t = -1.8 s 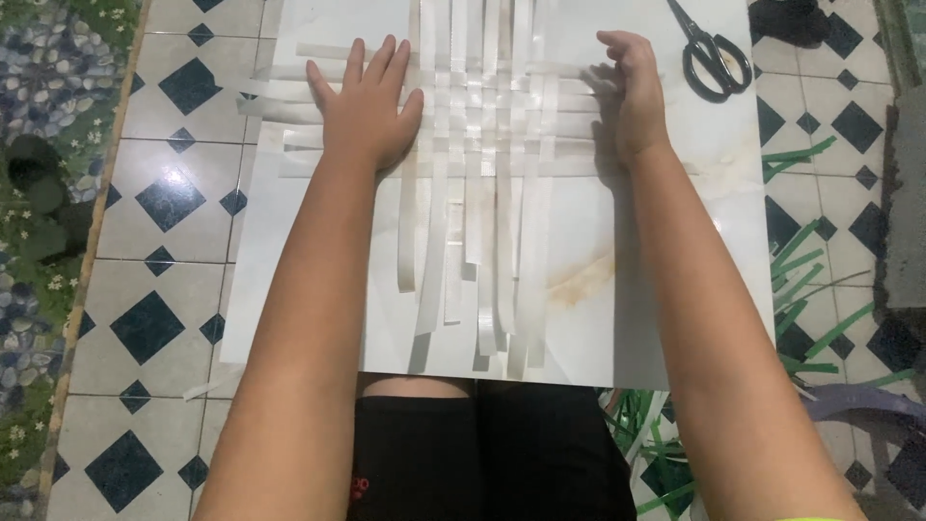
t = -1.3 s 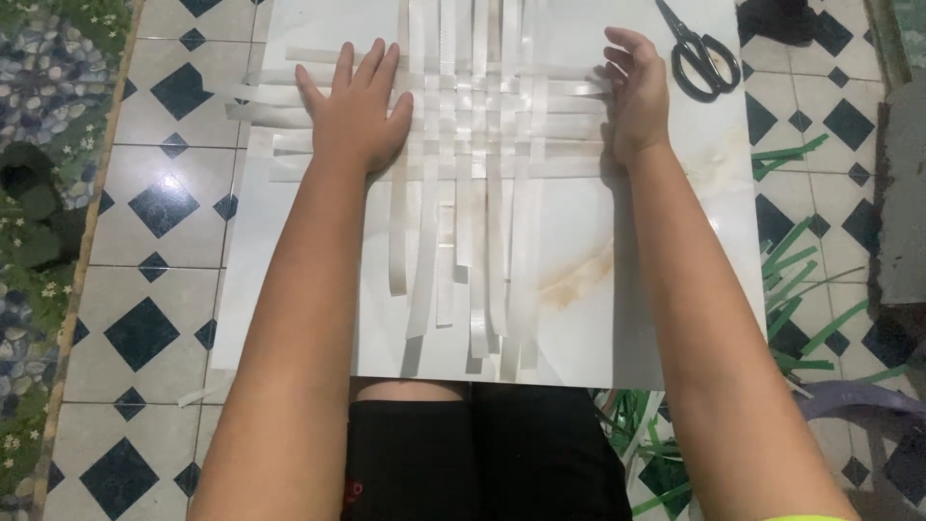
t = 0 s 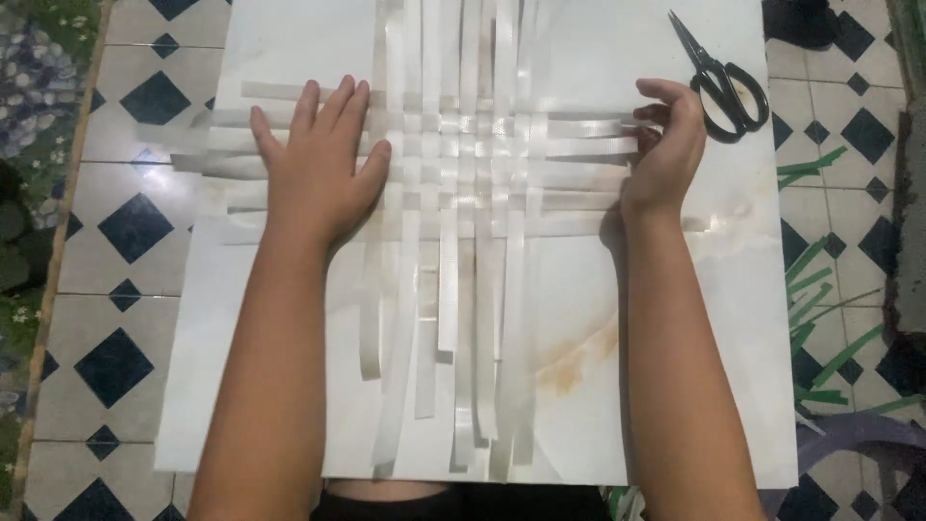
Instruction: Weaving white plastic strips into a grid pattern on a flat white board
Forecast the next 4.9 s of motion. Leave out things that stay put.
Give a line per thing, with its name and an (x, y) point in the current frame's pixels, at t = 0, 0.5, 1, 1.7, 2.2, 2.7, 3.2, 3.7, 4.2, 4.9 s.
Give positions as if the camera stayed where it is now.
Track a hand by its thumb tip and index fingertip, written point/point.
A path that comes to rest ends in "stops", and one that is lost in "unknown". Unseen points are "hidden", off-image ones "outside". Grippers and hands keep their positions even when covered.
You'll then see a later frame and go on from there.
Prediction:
right hand: (680, 106)/(638, 89) (682, 110)/(643, 95) (686, 111)/(644, 98) (673, 111)/(636, 104) (676, 110)/(635, 107) (672, 109)/(635, 108) (671, 109)/(634, 110) (672, 110)/(635, 108) (651, 111)/(625, 112) (532, 145)/(535, 142)

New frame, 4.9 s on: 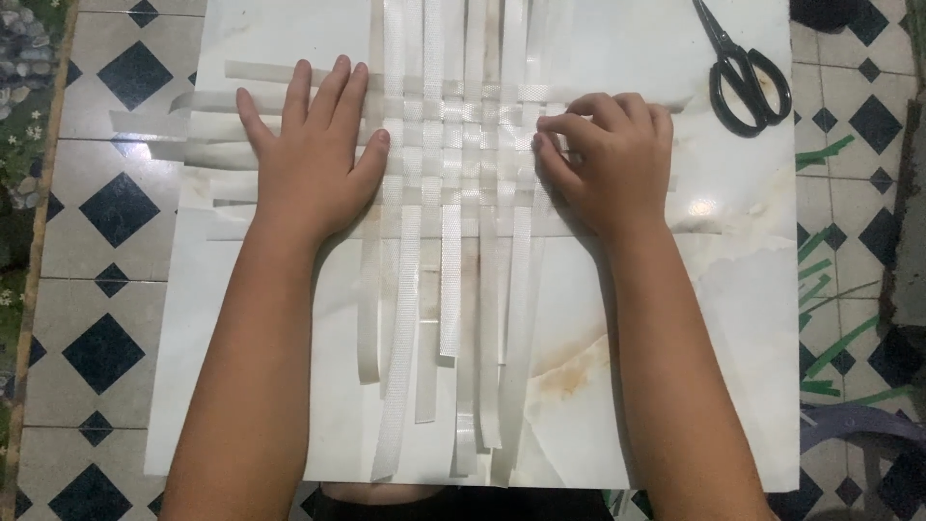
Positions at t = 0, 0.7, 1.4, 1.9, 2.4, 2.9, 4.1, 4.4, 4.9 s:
right hand: (541, 136)/(545, 133) (537, 144)/(543, 134) (568, 131)/(575, 106) (544, 133)/(542, 129) (547, 133)/(544, 132) (549, 137)/(548, 135) (557, 133)/(546, 113) (572, 125)/(568, 131) (584, 130)/(566, 129)

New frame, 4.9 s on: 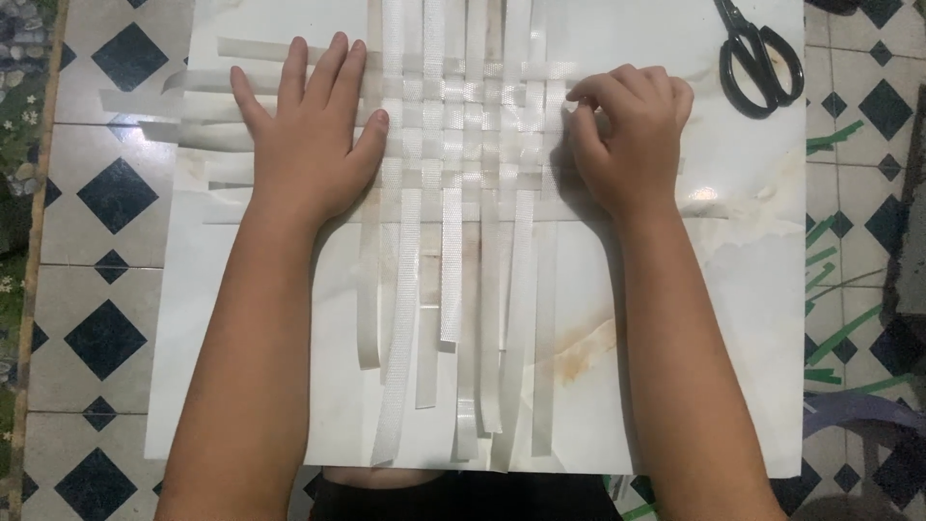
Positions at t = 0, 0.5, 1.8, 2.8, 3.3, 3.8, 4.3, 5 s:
translucent white plastic strip: (547, 219) (545, 218) (831, 118) (822, 164) (816, 163) stops
right hand: (590, 111)/(572, 109) (563, 120)/(547, 117) (898, 60)/(899, 65) (879, 94)/(885, 105) (881, 90)/(884, 92) (889, 89)/(885, 87) stops

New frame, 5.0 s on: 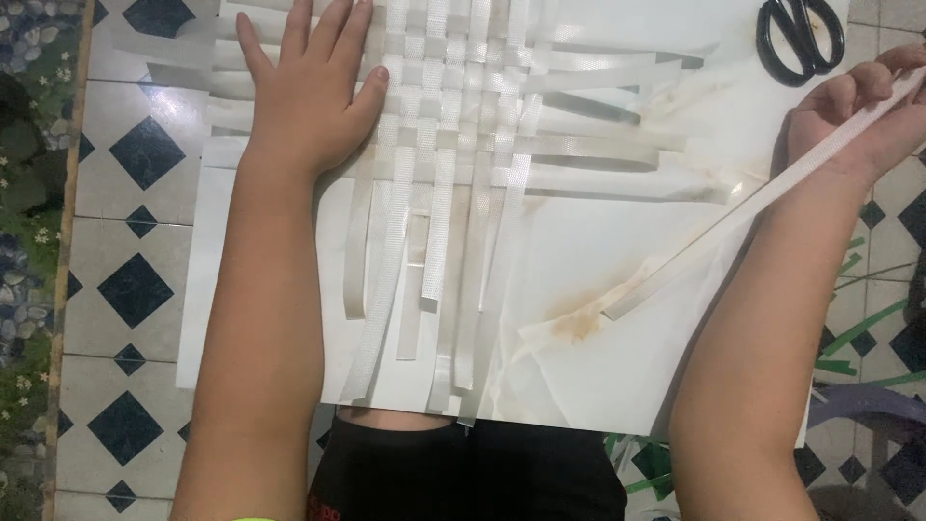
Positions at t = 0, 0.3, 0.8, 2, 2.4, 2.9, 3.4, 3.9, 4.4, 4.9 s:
translucent white plastic strip: (843, 136) (842, 135) (841, 136) (840, 138) (841, 138) (839, 137) (839, 137) (840, 136) (867, 140) (751, 310)
left hand: (376, 67)/outside (377, 67)/outside (376, 68)/outside (377, 68)/outside (377, 68)/outside (376, 66)/outside (376, 68)/outside (377, 69)/outside (353, 43)/(365, 11) (504, 291)/(497, 232)
right hand: outside outside outside/(925, 60) (922, 56)/(919, 59) (924, 61)/(924, 59) (920, 60)/(920, 60) (919, 60)/(923, 63) (921, 65)/(925, 56) (918, 21)/(898, 9) (719, 315)/(688, 267)

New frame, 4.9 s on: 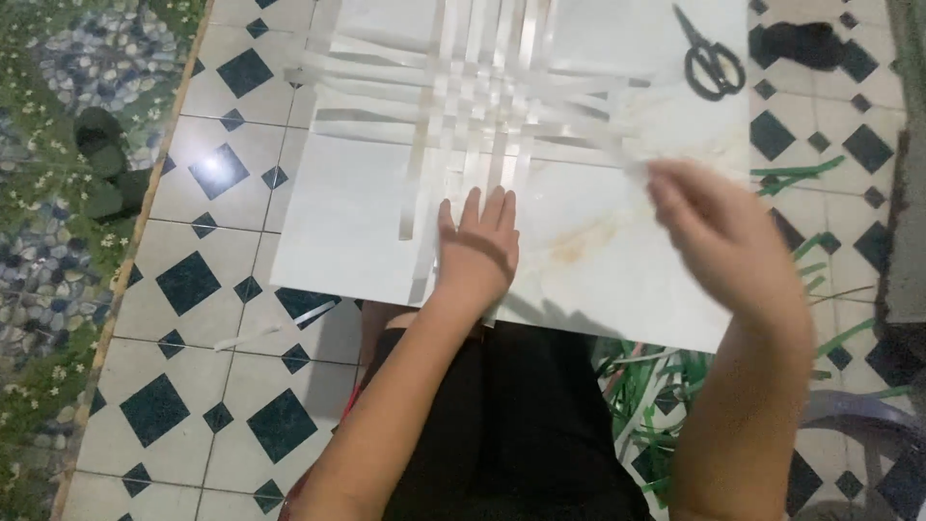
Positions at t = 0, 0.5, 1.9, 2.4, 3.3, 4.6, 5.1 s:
translucent white plastic strip: (680, 191) (758, 195) (663, 206) (647, 207) (641, 233) (632, 229) (622, 223)
translucent white plastic strip: (524, 152) (524, 152) (524, 152) (502, 154) (518, 153) stops
left hand: (514, 235)/(509, 192) (486, 235)/(504, 209) (482, 246)/(469, 252) (472, 239)/(466, 229) (444, 232)/(438, 198) (422, 226)/(418, 199) (440, 248)/(432, 224)
right hand: (658, 189)/(641, 175) (633, 168)/(651, 168) (557, 186)/(569, 171) (508, 192)/(496, 174) (511, 193)/(502, 180) stops

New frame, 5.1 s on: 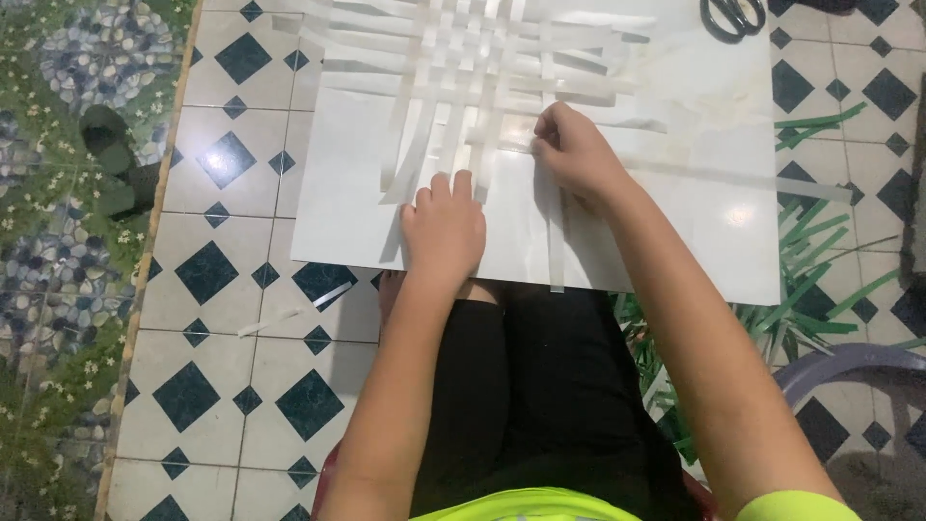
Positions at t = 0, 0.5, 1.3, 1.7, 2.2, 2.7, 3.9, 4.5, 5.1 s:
translucent white plastic strip: (658, 166) (647, 144) (654, 172) (650, 174) (650, 174) (650, 174) (642, 131) (642, 147) (633, 151)
translucent white plastic strip: (548, 113) (550, 107) (560, 124) (548, 123) (534, 125) (527, 125) (533, 119) stops
left hand: (475, 205)/(465, 184) (476, 213)/(476, 184) (489, 223)/(499, 189) (492, 219)/(507, 189) (492, 220)/(509, 188) (485, 223)/(511, 184) (490, 226)/(478, 193) (501, 221)/(494, 230) (476, 223)/(471, 214)
right hand: (540, 149)/(540, 137) (537, 139)/(533, 126) (576, 174)/(572, 158) (540, 167)/(546, 142) (533, 164)/(525, 136) (534, 164)/(518, 142) (551, 146)/(550, 141) (551, 145)/(550, 142) (512, 153)/(509, 140)

